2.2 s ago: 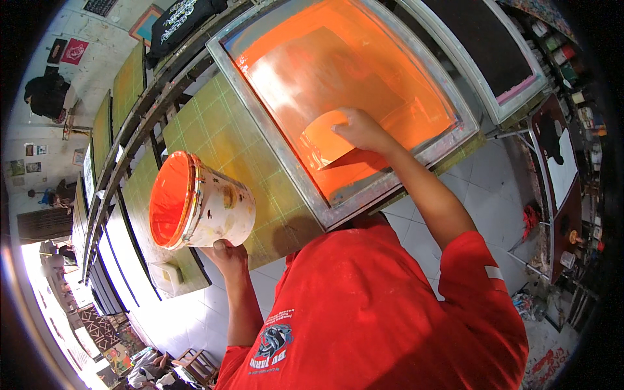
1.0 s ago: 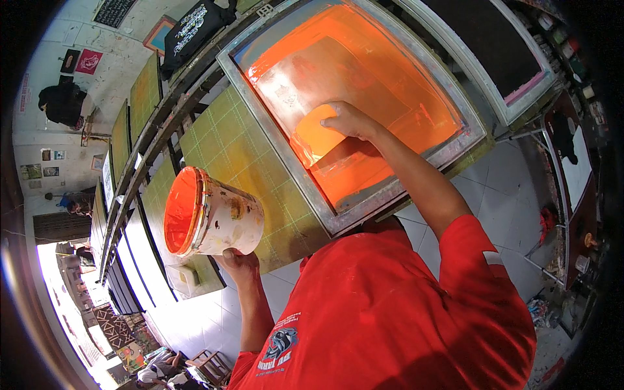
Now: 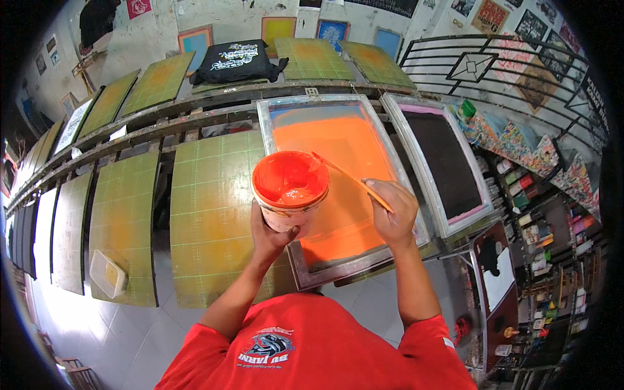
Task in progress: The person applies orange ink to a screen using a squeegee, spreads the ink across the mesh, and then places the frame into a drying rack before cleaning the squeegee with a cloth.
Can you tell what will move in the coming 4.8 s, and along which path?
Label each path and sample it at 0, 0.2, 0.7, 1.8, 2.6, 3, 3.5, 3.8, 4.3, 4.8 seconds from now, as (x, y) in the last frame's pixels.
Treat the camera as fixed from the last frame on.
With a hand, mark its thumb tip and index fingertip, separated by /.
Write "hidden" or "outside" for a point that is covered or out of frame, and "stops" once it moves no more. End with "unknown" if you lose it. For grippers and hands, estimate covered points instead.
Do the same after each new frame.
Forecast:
white bucket of orange ink: (291, 189) (293, 186) (261, 214) (235, 335) (236, 330) (243, 332) (243, 339) (250, 339) (258, 342) (251, 356)
flat orange plastic scraper: (353, 181) (356, 183) (372, 149) (283, 127) (289, 138) (289, 143) (294, 152) (296, 161) (299, 175) (305, 197)
left hand: (302, 227)/(272, 190) (303, 228)/(274, 187) (274, 252)/(249, 221) (259, 358)/(232, 338) (262, 360)/(236, 337) (274, 359)/(236, 337) (271, 368)/(242, 346) (279, 371)/(252, 345) (293, 372)/(252, 348) (279, 387)/(249, 363)
right hand: (374, 194)/(371, 183) (380, 199)/(372, 186) (387, 154)/(386, 146) (294, 124)/(292, 119) (297, 135)/(295, 129) (298, 141)/(295, 136) (302, 149)/(299, 143) (305, 157)/(301, 151) (308, 172)/(303, 166) (314, 191)/(309, 184)

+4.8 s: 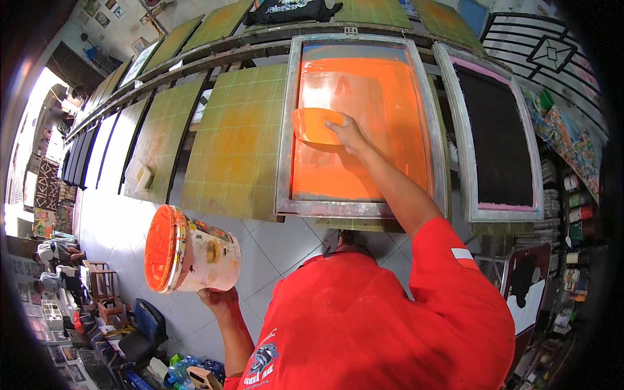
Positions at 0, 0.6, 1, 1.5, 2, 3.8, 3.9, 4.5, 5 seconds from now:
white bucket of orange ink: (192, 251) (194, 275) (192, 281) (231, 249) (278, 258) (444, 372) outside outside hidden
flat orange plastic scraper: (318, 127) (315, 158) (313, 169) (328, 159) (367, 234) (469, 363) outside outside outside
left hand: (196, 288)/(191, 258) (200, 311)/(191, 281) (200, 318)/(191, 286) (254, 274)/(228, 245) (313, 276)/(270, 227) (409, 365)/(434, 341) (411, 375)/(431, 358) outside outside
right hand: (327, 122)/(326, 116) (324, 155)/(323, 146) (323, 165)/(323, 154) (354, 165)/(353, 147) (400, 242)/(390, 243) (453, 373)/(453, 367) outside/(442, 388) outside outside

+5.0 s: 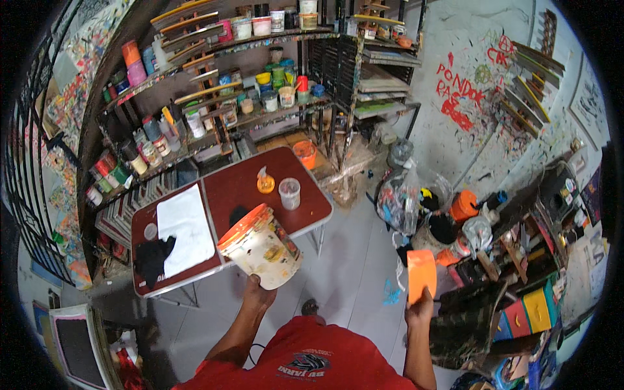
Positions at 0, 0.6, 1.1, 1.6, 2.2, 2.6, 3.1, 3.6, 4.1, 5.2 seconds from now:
white bucket of orange ink: (260, 248) (312, 75) (269, 31) (228, 30) (208, 41) (220, 36) stops
flat orange plastic scraper: (421, 275) (437, 242) (435, 179) (409, 147) (396, 132) (388, 131) (387, 145) (350, 138) (284, 253) outside
left hand: (249, 277)/(262, 253) (306, 94)/(292, 90) (268, 42)/(253, 42) (232, 35)/(216, 43) (215, 47)/(197, 54) (234, 46)/(216, 48) (293, 122)/(284, 125) (332, 266)/(331, 270) (356, 376)/(356, 376) outside
right hand: (427, 287)/(421, 280) (441, 244)/(437, 243) (437, 179)/(434, 180) (403, 136)/(401, 138) (388, 122)/(386, 125) (383, 124)/(381, 127) (393, 143)/(391, 146) (362, 137)/(358, 140) (296, 245)/(291, 251) outside

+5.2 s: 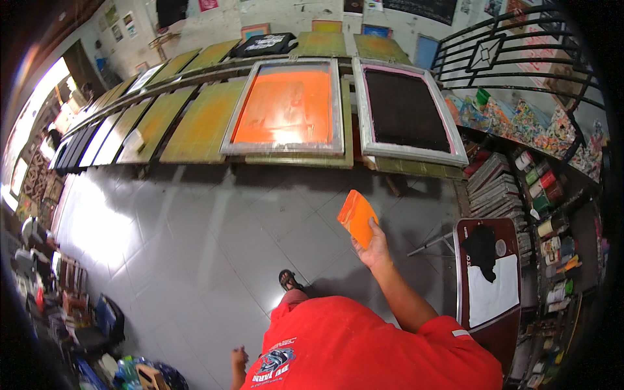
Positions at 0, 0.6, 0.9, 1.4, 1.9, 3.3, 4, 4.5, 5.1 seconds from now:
flat orange plastic scraper: (358, 217) (345, 130) (343, 133) (317, 135) (257, 259) hidden hidden hidden hidden
metal screen frame with orange mesh: (288, 105) (288, 105) (283, 104) (271, 104) (295, 97) hidden hidden hidden hidden
left hand: (243, 344)/(242, 347) (224, 131)/(219, 130) (233, 125)/(229, 133) (206, 128)/(209, 127) (225, 107)/(241, 109) outside unknown
right hand: (372, 217)/(364, 215) (357, 129)/(353, 128) (353, 128)/(348, 128) (333, 131)/(329, 130) (282, 269)/(283, 253) unknown

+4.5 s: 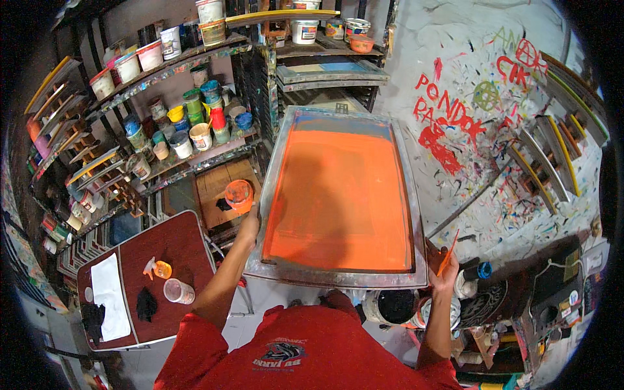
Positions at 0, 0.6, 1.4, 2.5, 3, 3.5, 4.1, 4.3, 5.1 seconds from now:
flat orange plastic scraper: (448, 253) (442, 191) (430, 157) (421, 129) (410, 118) (428, 173) (427, 211) (422, 210) (370, 223)
metal screen frame with orange mesh: (338, 197) (353, 160) (353, 139) (354, 118) (341, 111) (331, 106) (322, 104) (326, 102) (325, 97)
left hand: (254, 204)/(261, 207) (264, 182)/(274, 185) (275, 155)/(282, 157) (284, 162)/(289, 161) (281, 142)/(285, 143) (268, 123)/(270, 127) (260, 116)/(265, 121) (265, 111)/(274, 114) (276, 306)/(271, 306)
right hand: (453, 249)/(443, 245) (445, 191)/(439, 192) (435, 154)/(425, 150) (424, 130)/(416, 125) (415, 122)/(410, 118) (432, 176)/(425, 172) (432, 213)/(426, 211) (427, 213)/(421, 212) (376, 232)/(370, 230)

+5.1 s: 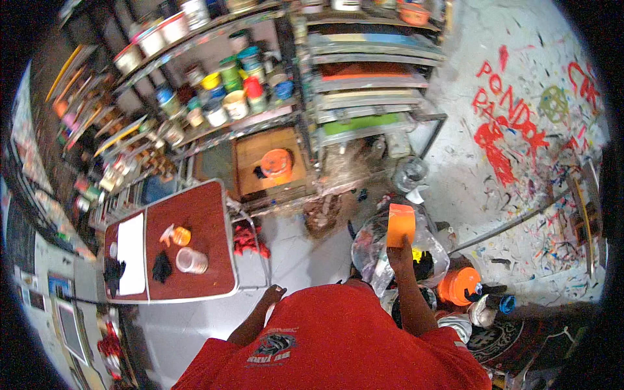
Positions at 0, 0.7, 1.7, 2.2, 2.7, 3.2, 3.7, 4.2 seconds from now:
flat orange plastic scraper: (401, 225) (366, 306) outside (233, 373) (237, 379) outside outside (343, 359)
left hand: (285, 290)/(282, 288) (241, 331)/(242, 335) (254, 363)/(256, 354) (170, 360)/(169, 358) (199, 357)/(200, 354) (195, 348)/(193, 347) (226, 355)/(226, 352) (271, 334)/(269, 329)
right hand: (405, 236)/(400, 232) (368, 317)/(363, 312) outside (238, 382)/(235, 379) (241, 388)/(238, 385) outside outside (342, 371)/(338, 365)

